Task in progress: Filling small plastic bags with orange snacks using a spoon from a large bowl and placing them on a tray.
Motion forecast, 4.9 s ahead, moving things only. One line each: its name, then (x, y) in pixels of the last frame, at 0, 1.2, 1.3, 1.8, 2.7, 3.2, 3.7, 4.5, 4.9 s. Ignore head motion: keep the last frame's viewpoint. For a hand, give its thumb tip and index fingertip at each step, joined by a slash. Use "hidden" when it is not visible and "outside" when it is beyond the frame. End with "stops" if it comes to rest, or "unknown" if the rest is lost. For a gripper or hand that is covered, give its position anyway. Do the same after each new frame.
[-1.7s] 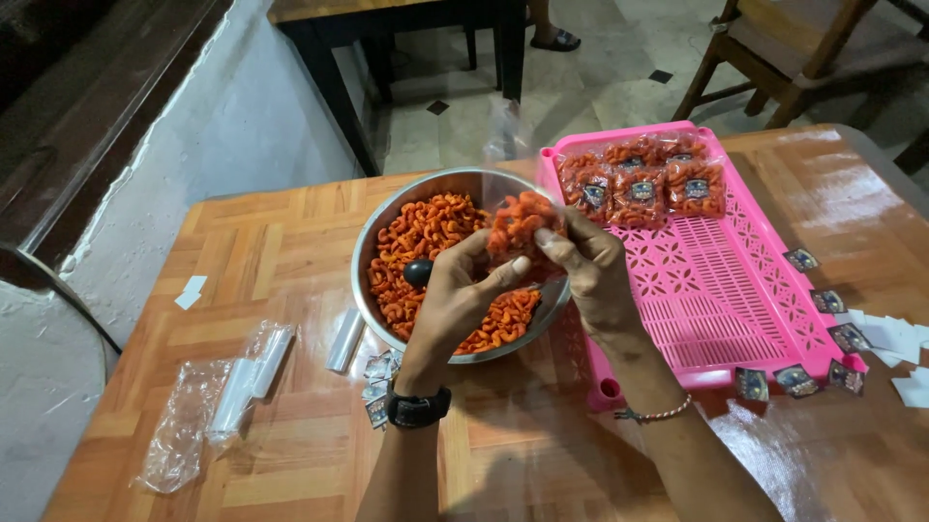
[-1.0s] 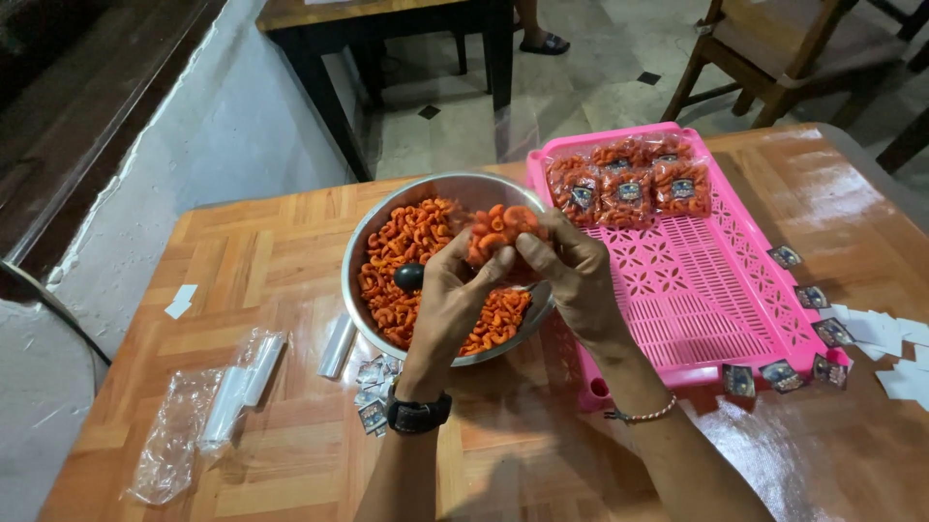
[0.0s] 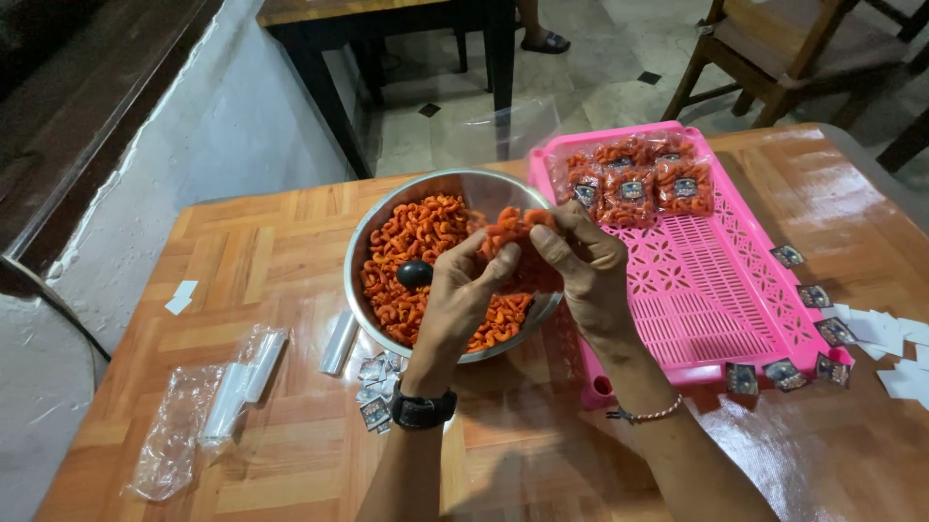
clear plastic bag of orange snacks: (521, 245) (530, 259) (531, 259) (523, 262) (519, 264) (524, 272) stops
left hand: (526, 240)/(538, 223) (532, 256)/(538, 241) (533, 254)/(540, 236) (536, 254)/(536, 245) (548, 273)/(538, 274) (554, 284)/(542, 280) (552, 290)/(546, 271) (550, 280)/(548, 269) (539, 282)/(550, 271)
right hand: (533, 229)/(526, 212) (551, 222)/(544, 217) (552, 223)/(544, 218) (536, 231)/(528, 227) (558, 212)/(550, 212) (623, 196)/(611, 189) (575, 213)/(570, 211) (623, 193)/(632, 150) (535, 217)/(536, 203)

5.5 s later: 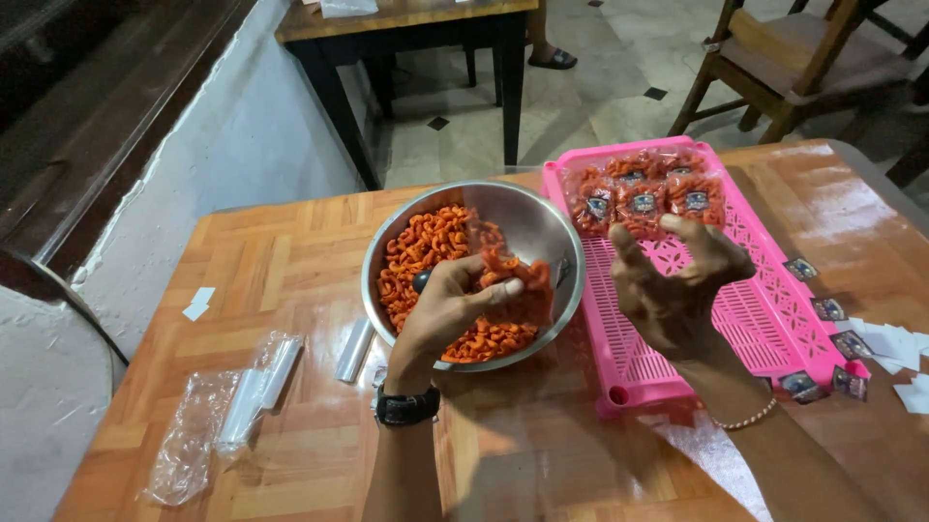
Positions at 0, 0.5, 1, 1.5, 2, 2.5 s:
clear plastic bag of orange snacks: (515, 286) (533, 325) (547, 312) (542, 283) (542, 283) (528, 264)
left hand: (522, 286)/(530, 275) (557, 332)/(557, 325) (561, 326)/(554, 315) (553, 291)/(542, 262) (548, 280)/(536, 256) (528, 256)/(517, 245)
right hand: (633, 239)/(629, 230) (581, 252)/(545, 246) (539, 314)/(539, 257) (556, 287)/(544, 283) (533, 296)/(532, 286) (523, 286)/(526, 262)

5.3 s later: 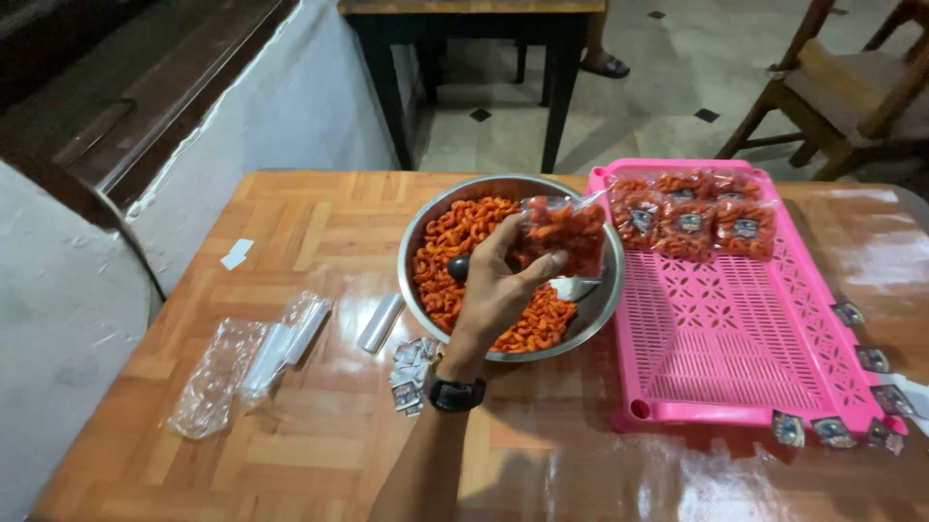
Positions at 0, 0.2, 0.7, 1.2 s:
clear plastic bag of orange snacks: (562, 239) (582, 243) (577, 258) (550, 247)
left hand: (570, 253)/(554, 213) (579, 270)/(566, 222) (574, 284)/(564, 235) (552, 266)/(540, 225)
right hand: outside (527, 475)/(547, 483) (506, 462)/(505, 448) (809, 413)/(802, 385)

